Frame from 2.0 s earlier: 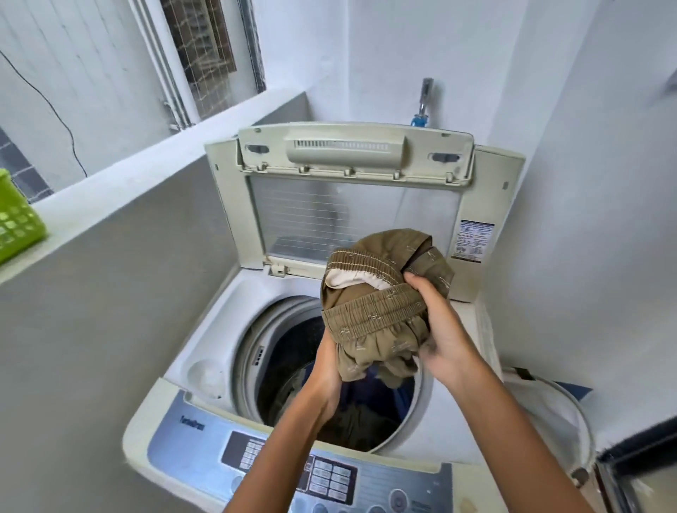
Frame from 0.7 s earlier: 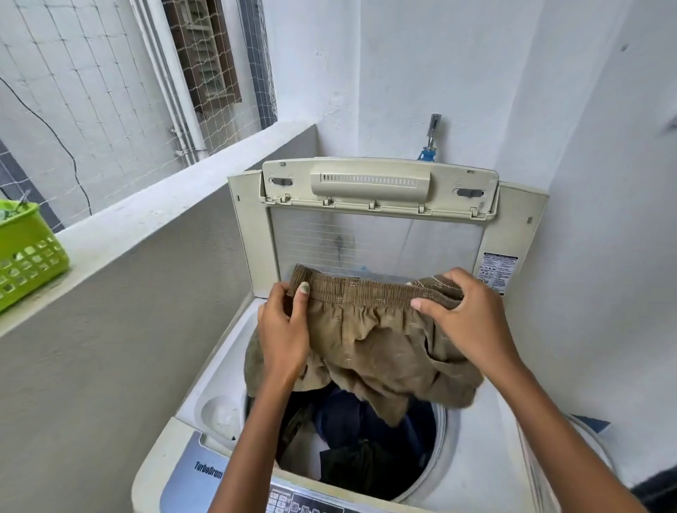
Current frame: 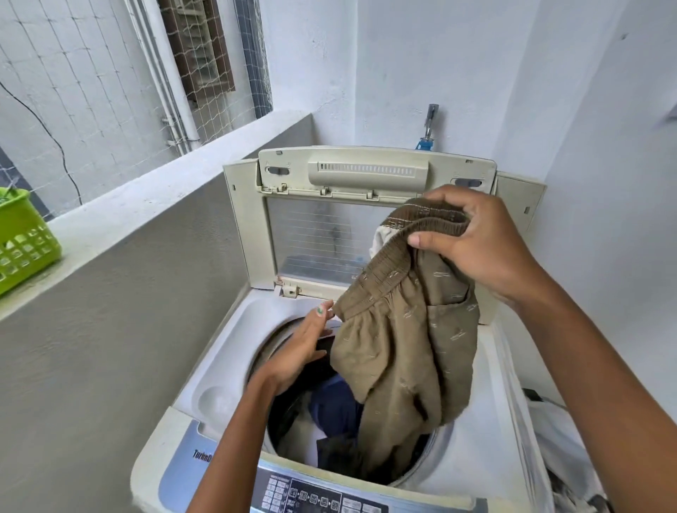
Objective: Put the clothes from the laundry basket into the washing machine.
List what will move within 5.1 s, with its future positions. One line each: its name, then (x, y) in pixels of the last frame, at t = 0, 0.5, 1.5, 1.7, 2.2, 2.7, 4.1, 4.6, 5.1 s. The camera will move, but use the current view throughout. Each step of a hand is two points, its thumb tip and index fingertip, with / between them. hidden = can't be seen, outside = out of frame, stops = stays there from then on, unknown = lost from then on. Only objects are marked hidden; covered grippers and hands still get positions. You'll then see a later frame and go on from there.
brown shorts: (410, 338) (402, 349) (334, 382) (342, 412) stops
blue plaid shirt: hidden hidden hidden hidden hidden (560, 408) (516, 459) (539, 449) (508, 434)
left hand: (328, 301)/(340, 300) (333, 301)/(335, 301) (330, 380)/(308, 339) (328, 399)/(313, 372) (412, 401)/(421, 390) (626, 459)/(621, 439) (499, 498)/(490, 451) (536, 449)/(533, 436) (509, 429)/(497, 415)
right hand: (406, 239)/(412, 204) (437, 246)/(432, 219) (372, 365)/(370, 334) (381, 390)/(376, 367) (441, 396)/(430, 375) (634, 442)/(625, 420) (521, 482)/(528, 484) (536, 411)/(528, 411) (535, 445)/(516, 459)

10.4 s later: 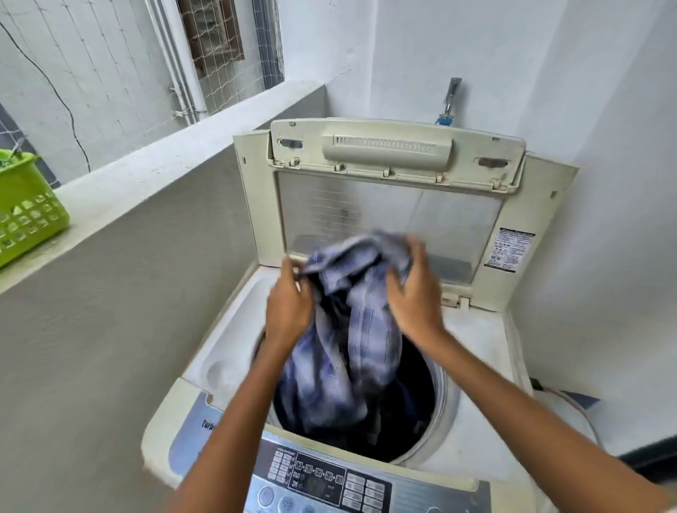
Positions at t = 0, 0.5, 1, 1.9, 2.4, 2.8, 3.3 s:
blue plaid shirt: (347, 328) (352, 386) stops
dark grey shorts: hidden hidden hidden (510, 428) (510, 428) (508, 429) (535, 422)
left hand: (304, 275)/(303, 266) (340, 388)/(334, 369) (452, 388)/(456, 370) (568, 449)/(558, 438) (490, 479)/(481, 468) (483, 457)/(490, 469) (496, 442)/(494, 450)
right hand: (388, 270)/(398, 243) (398, 406)/(400, 401) (477, 389)/(468, 364) (580, 453)/(571, 443) (484, 451)/(496, 421) (493, 464)/(494, 462) (536, 464)/(520, 447)

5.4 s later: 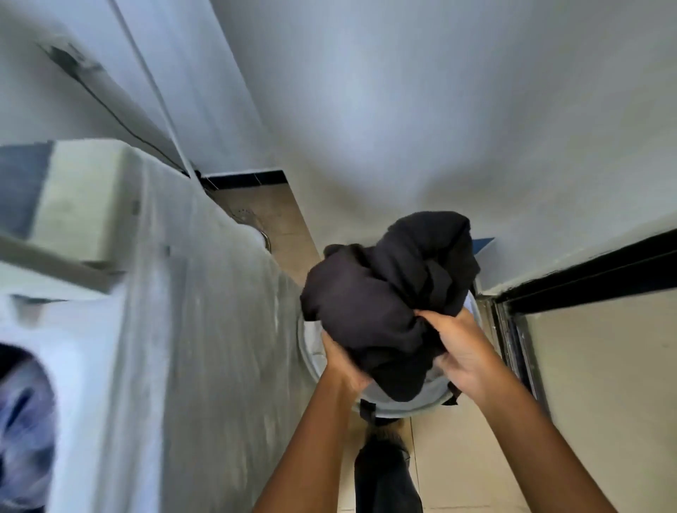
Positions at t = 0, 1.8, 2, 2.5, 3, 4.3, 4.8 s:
dark grey shorts: (389, 301) hidden hidden outside outside hidden outside

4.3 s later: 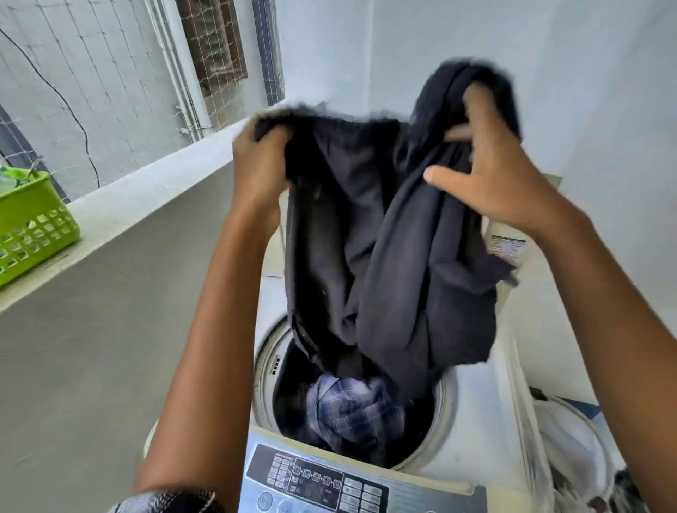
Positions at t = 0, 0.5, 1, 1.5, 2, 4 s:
dark grey shorts: (391, 243) (365, 338) (349, 367) stops
black trousers: hidden hidden hidden (514, 471) (514, 471) (567, 433)
left hand: (290, 134)/(301, 113) (338, 345)/(327, 315) (372, 385)/(368, 372) (565, 386)/(573, 372) (609, 467)/(604, 464) (531, 431)/(552, 435)
right hand: (422, 168)/(455, 88) (390, 347)/(378, 313) (413, 387)/(401, 375) (579, 396)/(568, 371) (631, 474)/(617, 462) (583, 431)/(574, 414)

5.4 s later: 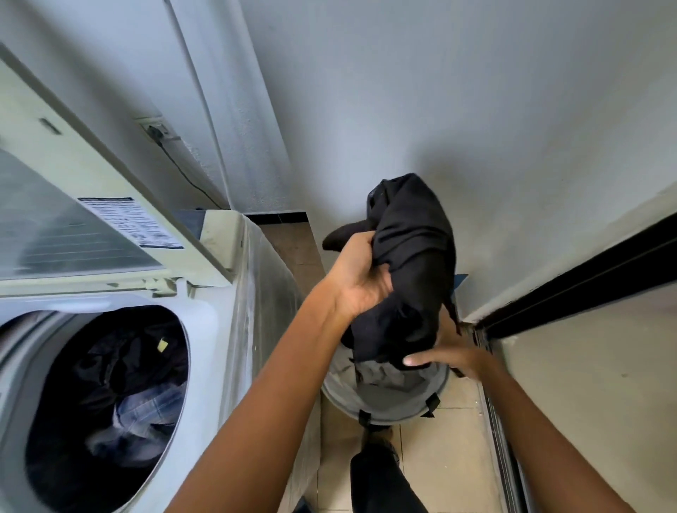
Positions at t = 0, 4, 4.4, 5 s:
black trousers: (404, 270) outside outside outside
right hand: (402, 366)/(423, 303) outside outside outside

